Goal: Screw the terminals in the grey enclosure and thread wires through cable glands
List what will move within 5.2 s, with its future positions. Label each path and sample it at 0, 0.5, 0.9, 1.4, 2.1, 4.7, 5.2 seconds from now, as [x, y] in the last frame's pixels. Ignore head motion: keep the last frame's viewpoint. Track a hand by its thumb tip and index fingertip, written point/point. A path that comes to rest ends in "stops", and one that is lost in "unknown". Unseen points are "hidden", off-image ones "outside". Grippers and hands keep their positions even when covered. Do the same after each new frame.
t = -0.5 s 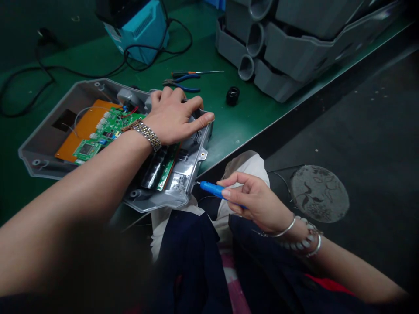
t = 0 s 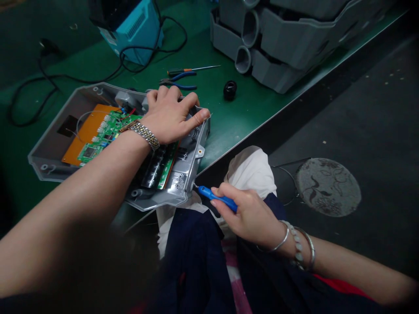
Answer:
blue deburring tool: [217, 199] [222, 187] [217, 203] [222, 189] [238, 197] [254, 147] [224, 112]
left hand: [207, 113]/[206, 108] [209, 114]/[197, 111] [211, 114]/[197, 110] [207, 114]/[196, 109] [209, 117]/[198, 111] [47, 194]/[42, 175] [175, 116]/[169, 92]
right hand: [215, 202]/[216, 203] [218, 190]/[220, 186] [214, 209]/[217, 208] [218, 194]/[220, 190] [236, 193]/[233, 194] [247, 150]/[251, 145] [223, 114]/[230, 103]

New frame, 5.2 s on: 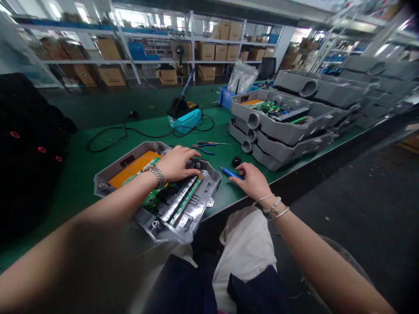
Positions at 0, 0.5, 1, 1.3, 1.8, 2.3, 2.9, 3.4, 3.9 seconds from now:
grey enclosure with circuit board: [159, 187] [159, 188] [153, 186] [152, 187] [153, 186] [154, 193] [154, 192] [163, 193] [168, 189]
black cable gland: [236, 161] [238, 155] [238, 188] [215, 216] [217, 223] [216, 234] [214, 228] [209, 236] hidden
left hand: [201, 172]/[201, 157] [208, 166]/[207, 165] [207, 163]/[200, 162] [203, 160]/[197, 159] [204, 160]/[197, 160] [207, 166]/[200, 165] [208, 166]/[199, 164] [208, 169]/[203, 167] [208, 169]/[202, 168]
right hand: [232, 176]/[237, 170] [234, 158]/[235, 153] [239, 193]/[238, 184] [213, 223]/[217, 211] [218, 228]/[219, 217] [215, 242]/[219, 228] [210, 235]/[212, 222] [208, 241]/[209, 228] [207, 241]/[213, 236]

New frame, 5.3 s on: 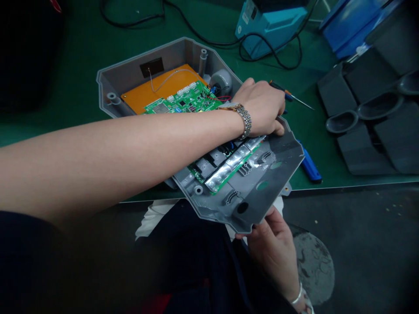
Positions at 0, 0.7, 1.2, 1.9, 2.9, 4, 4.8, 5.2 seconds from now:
grey enclosure with circuit board: [202, 129] [191, 128] [194, 126] [214, 129] [236, 141] [222, 134] [226, 132] [226, 131]
blue deburring tool: [309, 164] [309, 164] [307, 158] [314, 226] [290, 225] [270, 232] [288, 230] [270, 234]
left hand: [283, 130]/[270, 123] [287, 129]/[266, 121] [303, 115]/[282, 109] [322, 166]/[291, 145] [314, 160]/[288, 145] [308, 149]/[286, 144] [311, 148]/[286, 144] [313, 145]/[287, 142]
right hand: [255, 214]/[257, 215] [331, 156]/[335, 150] [303, 163]/[309, 158] [316, 230]/[306, 215] [286, 231]/[282, 213] [268, 237]/[261, 223] [284, 235]/[274, 218] [266, 239]/[262, 231]

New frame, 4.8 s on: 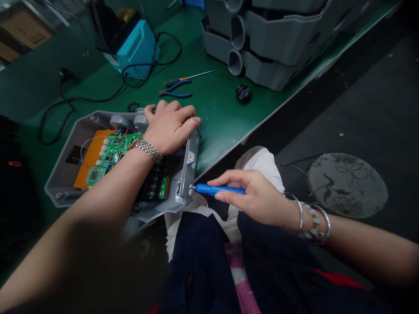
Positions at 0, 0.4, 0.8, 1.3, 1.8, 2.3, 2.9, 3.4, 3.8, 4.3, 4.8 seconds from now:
blue deburring tool: [219, 190] [218, 201] [220, 187] [220, 187] [219, 191] [218, 198] [219, 196] [218, 204] [219, 200] [220, 191] [222, 187]
right hand: [215, 197]/[207, 189] [215, 207]/[212, 203] [219, 194]/[212, 185] [216, 192]/[214, 185] [215, 197]/[215, 191] [213, 206]/[219, 200] [213, 202]/[219, 198] [212, 208]/[218, 203] [214, 204]/[219, 203] [218, 194]/[220, 194] [217, 194]/[222, 188]

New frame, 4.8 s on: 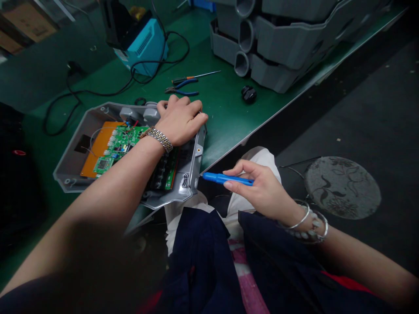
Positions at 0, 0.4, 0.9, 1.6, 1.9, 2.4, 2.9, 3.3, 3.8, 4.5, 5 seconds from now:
grey enclosure with circuit board: [134, 154] [136, 153] [135, 155] [152, 154] [148, 152] [142, 156] [144, 156] [138, 158] [140, 158] [163, 151] [165, 144]
blue deburring tool: [227, 180] [223, 197] [219, 164] [215, 127] [216, 134] stops
black cable gland: [248, 94] [248, 94] [248, 94] [248, 94] [248, 94] [248, 94] [255, 90] [218, 185] [202, 183] [213, 183] hidden
left hand: [206, 115]/[201, 119] [205, 114]/[200, 119] [205, 115]/[198, 121] [199, 110]/[188, 102] [185, 183]/[184, 168] [184, 166]/[180, 168] unknown
right hand: [222, 186]/[227, 181] [219, 204]/[226, 198] unknown

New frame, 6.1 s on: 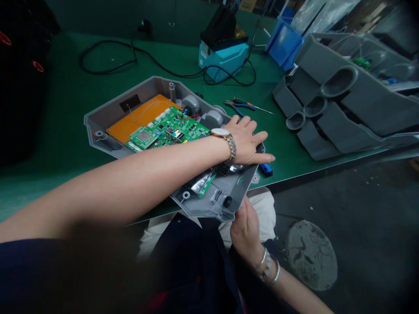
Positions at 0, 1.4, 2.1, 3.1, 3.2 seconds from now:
right hand: [239, 201]/[229, 202] [241, 208]/[235, 202] [234, 207]/[233, 204] [234, 212]/[238, 199] [232, 216]/[239, 199]

